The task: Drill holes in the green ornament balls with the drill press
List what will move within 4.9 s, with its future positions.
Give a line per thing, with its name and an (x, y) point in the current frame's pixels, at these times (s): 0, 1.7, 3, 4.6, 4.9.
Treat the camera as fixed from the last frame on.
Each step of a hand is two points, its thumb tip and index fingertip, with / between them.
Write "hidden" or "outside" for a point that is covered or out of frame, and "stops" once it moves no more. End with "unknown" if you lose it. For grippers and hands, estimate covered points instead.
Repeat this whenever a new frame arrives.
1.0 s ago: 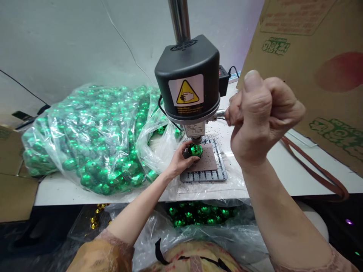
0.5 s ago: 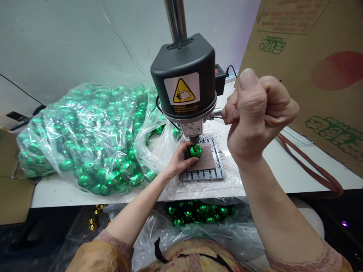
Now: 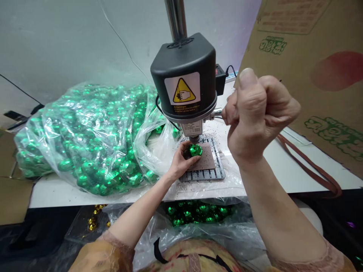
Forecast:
shiny green ornament ball: (195, 151) (198, 154) (188, 202) hidden hidden
left hand: (201, 156)/(193, 143) (204, 159)/(196, 148) (197, 210)/(189, 194) (169, 147)/(171, 137) (168, 135)/(168, 132)
right hand: (246, 74)/(244, 119) (237, 121)/(247, 145) (243, 57)/(246, 102) (242, 65)/(239, 112) (242, 67)/(238, 112)

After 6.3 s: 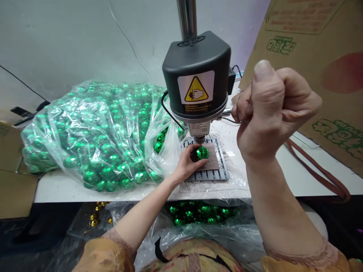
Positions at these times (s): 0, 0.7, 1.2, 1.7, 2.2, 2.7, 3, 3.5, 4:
shiny green ornament ball: (201, 154) (202, 154) (202, 154) (201, 155) (196, 184) hidden hidden hidden hidden
shiny green ornament ball: hidden hidden hidden hidden hidden hidden (159, 139) (170, 144) (184, 147)
metal drill press feed lever: (230, 113) (228, 118) (228, 119) (229, 123) (228, 114) (224, 115) (227, 115) stops
left hand: (207, 159)/(201, 147) (208, 159)/(200, 147) (208, 159)/(200, 147) (208, 159)/(199, 147) (202, 191)/(194, 178) (186, 200)/(193, 197) (164, 147)/(165, 144) (171, 144)/(169, 134) (181, 141)/(183, 137)
right hand: (260, 65)/(266, 115) (252, 110)/(260, 141) (247, 126)/(257, 151) (239, 137)/(252, 157) (260, 70)/(263, 113) (259, 72)/(256, 117) (260, 74)/(250, 119) (259, 75)/(248, 120) (257, 77)/(260, 123)

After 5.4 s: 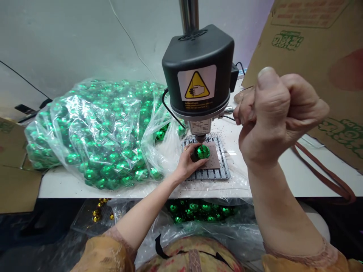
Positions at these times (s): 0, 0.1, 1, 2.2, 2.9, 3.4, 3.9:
shiny green ornament ball: (202, 153) (203, 153) (203, 153) (196, 197) hidden hidden hidden
shiny green ornament ball: hidden hidden hidden hidden hidden (163, 134) (191, 145)
left hand: (208, 159)/(201, 145) (208, 159)/(201, 145) (208, 159)/(201, 146) (202, 203)/(196, 187) (167, 145)/(173, 142) (166, 137)/(166, 128) (191, 146)/(188, 138)

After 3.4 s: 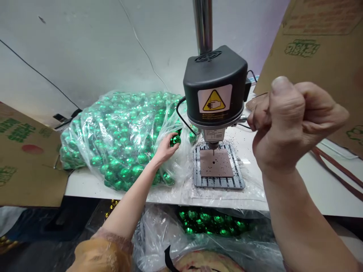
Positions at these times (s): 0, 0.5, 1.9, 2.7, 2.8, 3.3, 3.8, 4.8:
shiny green ornament ball: (175, 140) (203, 151) (215, 159) (215, 159) (215, 159) (215, 160) (214, 160) (201, 167)
metal drill press feed lever: (245, 119) (246, 119) (248, 120) (245, 124) (245, 125) (246, 126) (245, 119) (244, 119)
left hand: (178, 143)/(178, 134) (203, 152)/(200, 144) (219, 165)/(212, 154) (219, 165)/(212, 154) (219, 165)/(212, 154) (219, 165)/(211, 154) (219, 165)/(211, 153) (207, 169)/(199, 163)
right hand: (276, 82)/(272, 126) (275, 82)/(277, 126) (274, 84)/(281, 127) (271, 127)/(277, 152) (270, 130)/(276, 156) (260, 142)/(270, 161) (263, 69)/(272, 111) (273, 46)/(269, 103)

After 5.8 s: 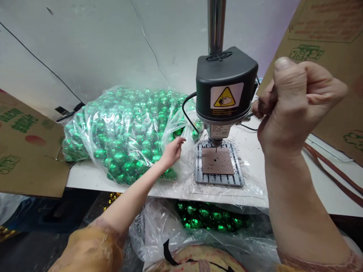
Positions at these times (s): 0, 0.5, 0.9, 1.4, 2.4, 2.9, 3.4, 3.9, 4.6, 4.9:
shiny green ornament ball: hidden (179, 138) (192, 141) (203, 147) (215, 154) (217, 156) stops
metal drill press feed lever: (251, 114) (251, 113) (251, 114) (252, 114) (254, 114) (253, 115) (252, 118) (251, 121) stops
left hand: (179, 148)/(187, 144) (181, 142)/(182, 133) (190, 135)/(191, 132) (205, 144)/(201, 138) (218, 160)/(212, 146) (222, 162)/(215, 150) stops
right hand: (281, 59)/(275, 102) (282, 59)/(277, 102) (283, 58)/(279, 101) (286, 55)/(281, 101) (283, 57)/(284, 99) (281, 58)/(285, 101) (282, 97)/(284, 136) (278, 123)/(278, 146) (266, 138)/(273, 158) (273, 125)/(280, 151)

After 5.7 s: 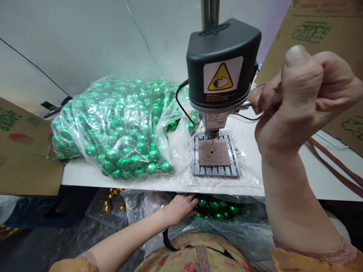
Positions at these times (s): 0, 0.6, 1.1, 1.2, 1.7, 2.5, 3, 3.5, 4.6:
shiny green ornament ball: hidden hidden (175, 129) (178, 130) (199, 142) (208, 146) (212, 148) (212, 149) (206, 161)
left hand: (196, 217)/(198, 206) (173, 126)/(179, 122) (178, 132)/(176, 121) (182, 135)/(177, 122) (202, 146)/(198, 134) (213, 151)/(208, 139) (217, 155)/(210, 141) (217, 155)/(210, 142) (213, 169)/(205, 155)
right hand: (293, 53)/(288, 99) (291, 56)/(278, 106) (291, 58)/(275, 107) (289, 60)/(274, 107) (292, 57)/(284, 107) (291, 57)/(289, 108) (290, 77)/(285, 121) (274, 110)/(280, 137) (285, 32)/(284, 84)

